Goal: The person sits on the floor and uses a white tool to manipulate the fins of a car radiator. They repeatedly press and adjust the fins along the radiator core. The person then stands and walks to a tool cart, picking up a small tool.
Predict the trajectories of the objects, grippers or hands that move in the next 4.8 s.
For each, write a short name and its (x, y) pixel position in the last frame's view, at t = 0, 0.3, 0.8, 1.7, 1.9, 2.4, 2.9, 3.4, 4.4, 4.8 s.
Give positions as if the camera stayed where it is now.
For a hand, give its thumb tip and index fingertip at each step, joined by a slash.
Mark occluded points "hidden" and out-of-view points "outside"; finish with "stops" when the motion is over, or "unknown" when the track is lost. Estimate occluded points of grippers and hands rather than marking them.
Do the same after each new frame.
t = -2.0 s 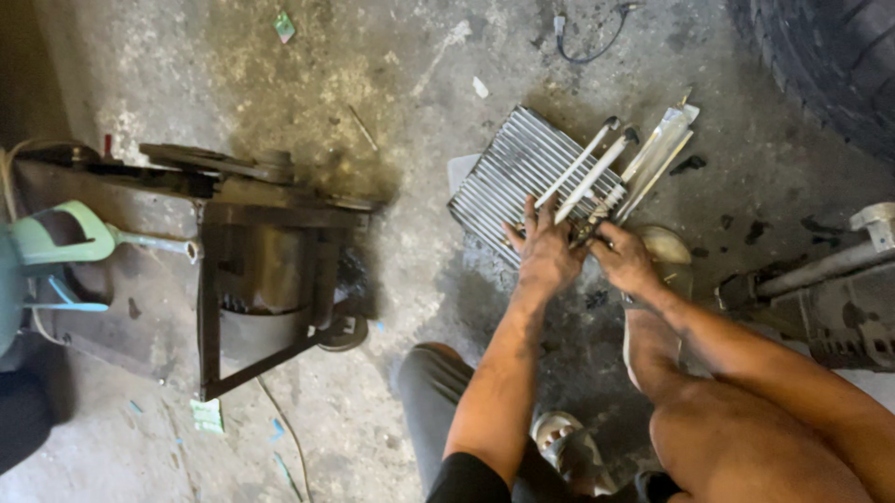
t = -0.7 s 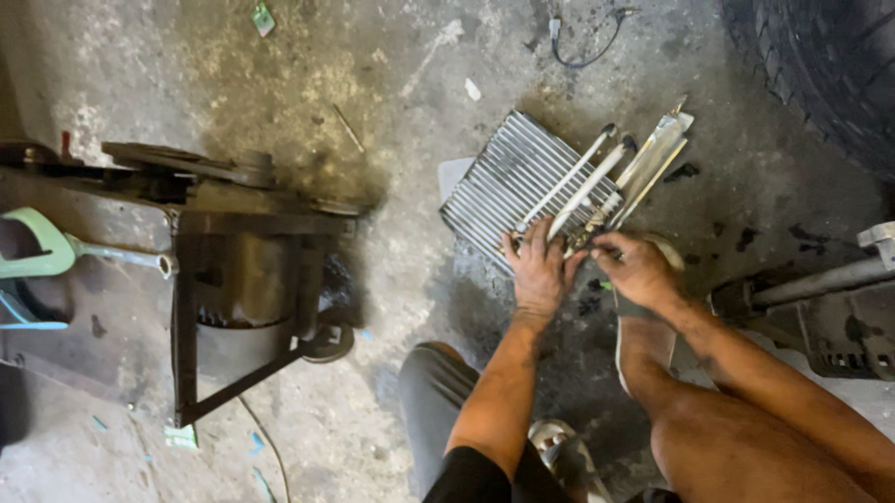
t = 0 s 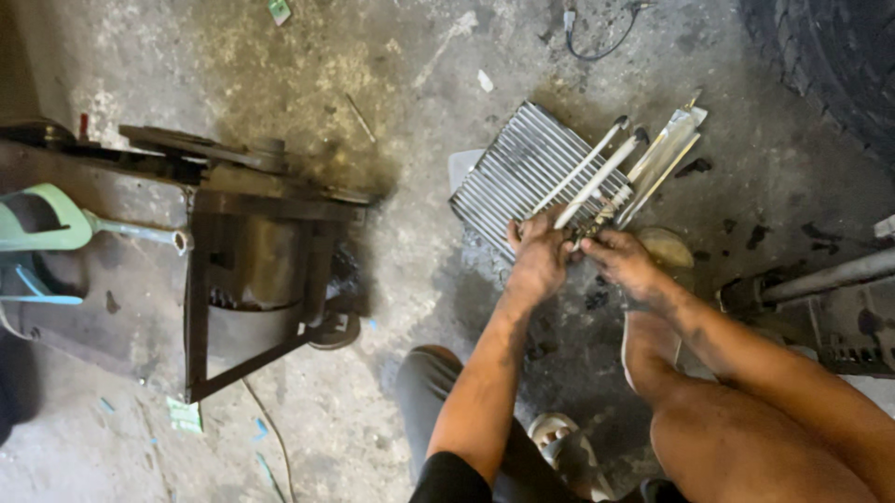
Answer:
silver finned radiator core with pipes: (540, 183) (539, 181) (539, 181) (541, 179) (541, 178) (541, 178) (540, 183) (540, 179) (541, 179) (527, 157)
left hand: (570, 249)/(571, 235) (571, 249)/(572, 233) (570, 250)/(571, 234) (571, 242)/(568, 235) (569, 243)/(570, 237) (576, 240)/(572, 237) (578, 283)/(574, 272) (569, 241)/(573, 237) (577, 241)/(574, 230) (529, 212)/(524, 184)
right hand: (572, 232)/(568, 247) (574, 234)/(577, 246) (576, 249)/(573, 251) (580, 242)/(575, 239) (587, 239)/(579, 233) (592, 240)/(583, 235) (598, 239)/(591, 235) (589, 234)/(582, 234) (588, 229)/(580, 232) (555, 226)/(540, 206)

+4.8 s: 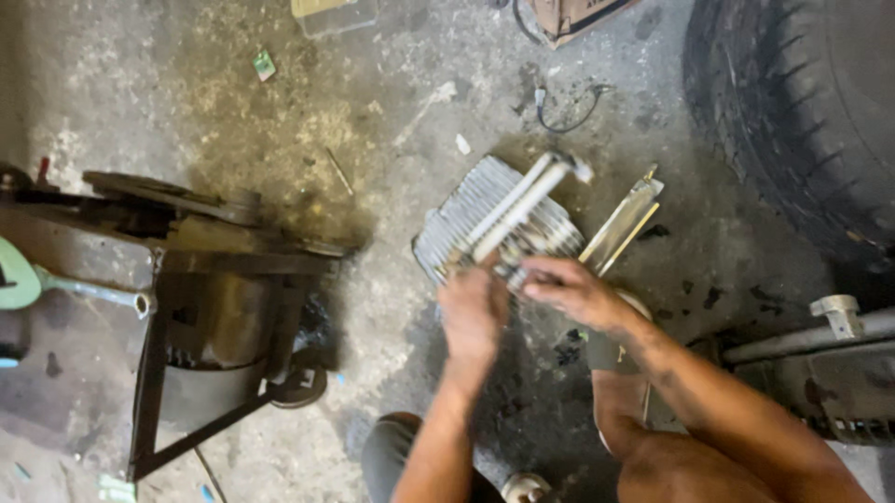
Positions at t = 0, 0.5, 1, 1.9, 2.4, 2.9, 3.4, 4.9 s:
silver finned radiator core with pipes: (499, 228) (482, 213) (480, 218) (470, 214) (410, 239) (410, 239) hidden hidden
small silver wrench: hidden hidden hidden (580, 264) (500, 290) outside hidden hidden
left hand: (501, 278)/(496, 251) (464, 227)/(447, 200) (477, 246)/(474, 211) (524, 275)/(513, 238) (482, 313)/(462, 261) outside unknown
right hand: (526, 292)/(511, 270) (510, 260)/(498, 221) (528, 267)/(515, 233) (543, 247)/(561, 247) (468, 315)/(470, 292) outside unknown

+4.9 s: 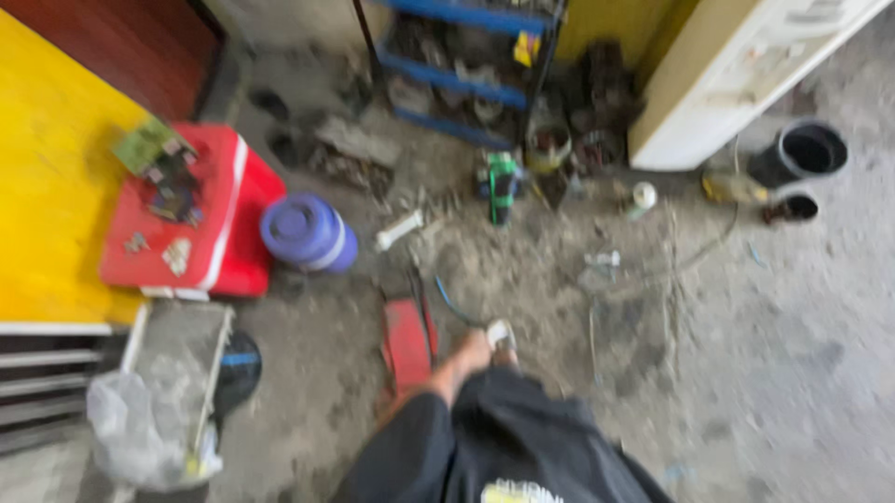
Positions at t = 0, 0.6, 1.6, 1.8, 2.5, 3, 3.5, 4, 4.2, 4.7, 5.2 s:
small silver wrench: hidden (479, 189) (452, 31) (451, 8) (444, 54) (492, 27) (527, 8) (490, 18) (485, 26) (471, 44) (468, 28)
thin metal hex key: hidden hidden (544, 110) (551, 108) (576, 100) (593, 95) (623, 90) hidden hidden hidden hidden
left hand: (502, 336)/(498, 341) (486, 191)/(488, 194) (453, 29)/(454, 39) (450, 5)/(454, 22) (452, 47)/(457, 58) (505, 25)/(502, 40) (540, 6)/(538, 20) (504, 14)/(505, 24) (497, 5)/(499, 8) (479, 30)/(483, 29) (474, 47)/(478, 52)
right hand: (639, 471)/(634, 471) (679, 228)/(675, 249) (546, 112)/(547, 115) (550, 108)/(547, 112) (551, 81)/(551, 84) (599, 94)/(595, 101) (630, 84)/(624, 92) (586, 72)/(587, 76) (560, 64)/(559, 65) (490, 54)/(486, 54) (479, 24)/(475, 9)

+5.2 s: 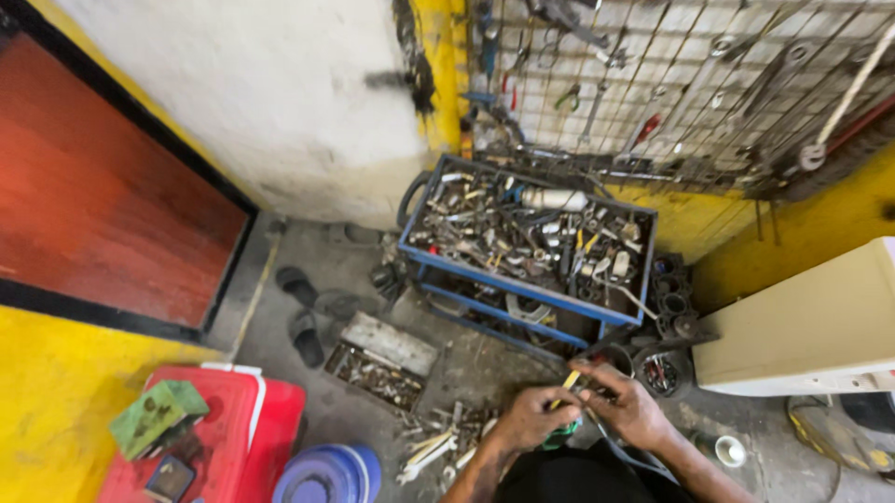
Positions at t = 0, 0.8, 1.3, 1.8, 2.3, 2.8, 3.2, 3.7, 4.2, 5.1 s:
small silver wrench: (566, 386) (552, 366) (534, 384) (512, 236) (464, 60) (375, 91) (305, 116) (413, 87) (507, 245) outside
blue-handled screwdriver: (488, 59) (488, 59) (488, 59) (488, 59) (485, 67) (389, 84) (362, 118) (445, 95) (434, 84) hidden
thin metal hex key: hidden hidden hidden hidden (648, 313) (635, 322) (625, 330) (614, 338) (635, 394) outside
left hand: (576, 413)/(578, 411) (563, 387)/(563, 383) (555, 392)/(553, 393) (532, 223)/(528, 224) (509, 62)/(478, 53) (353, 56)/(359, 69) (314, 101)/(330, 118) (433, 85)/(427, 82) (520, 247)/(510, 255) outside
right hand: (585, 396)/(577, 368) (580, 374)/(569, 343) (650, 380)/(635, 365) (734, 388)/(722, 374) (661, 329)/(656, 318) (654, 372)/(651, 366) (627, 313)/(625, 310) (623, 349)/(618, 347) (645, 415)/(639, 405) outside

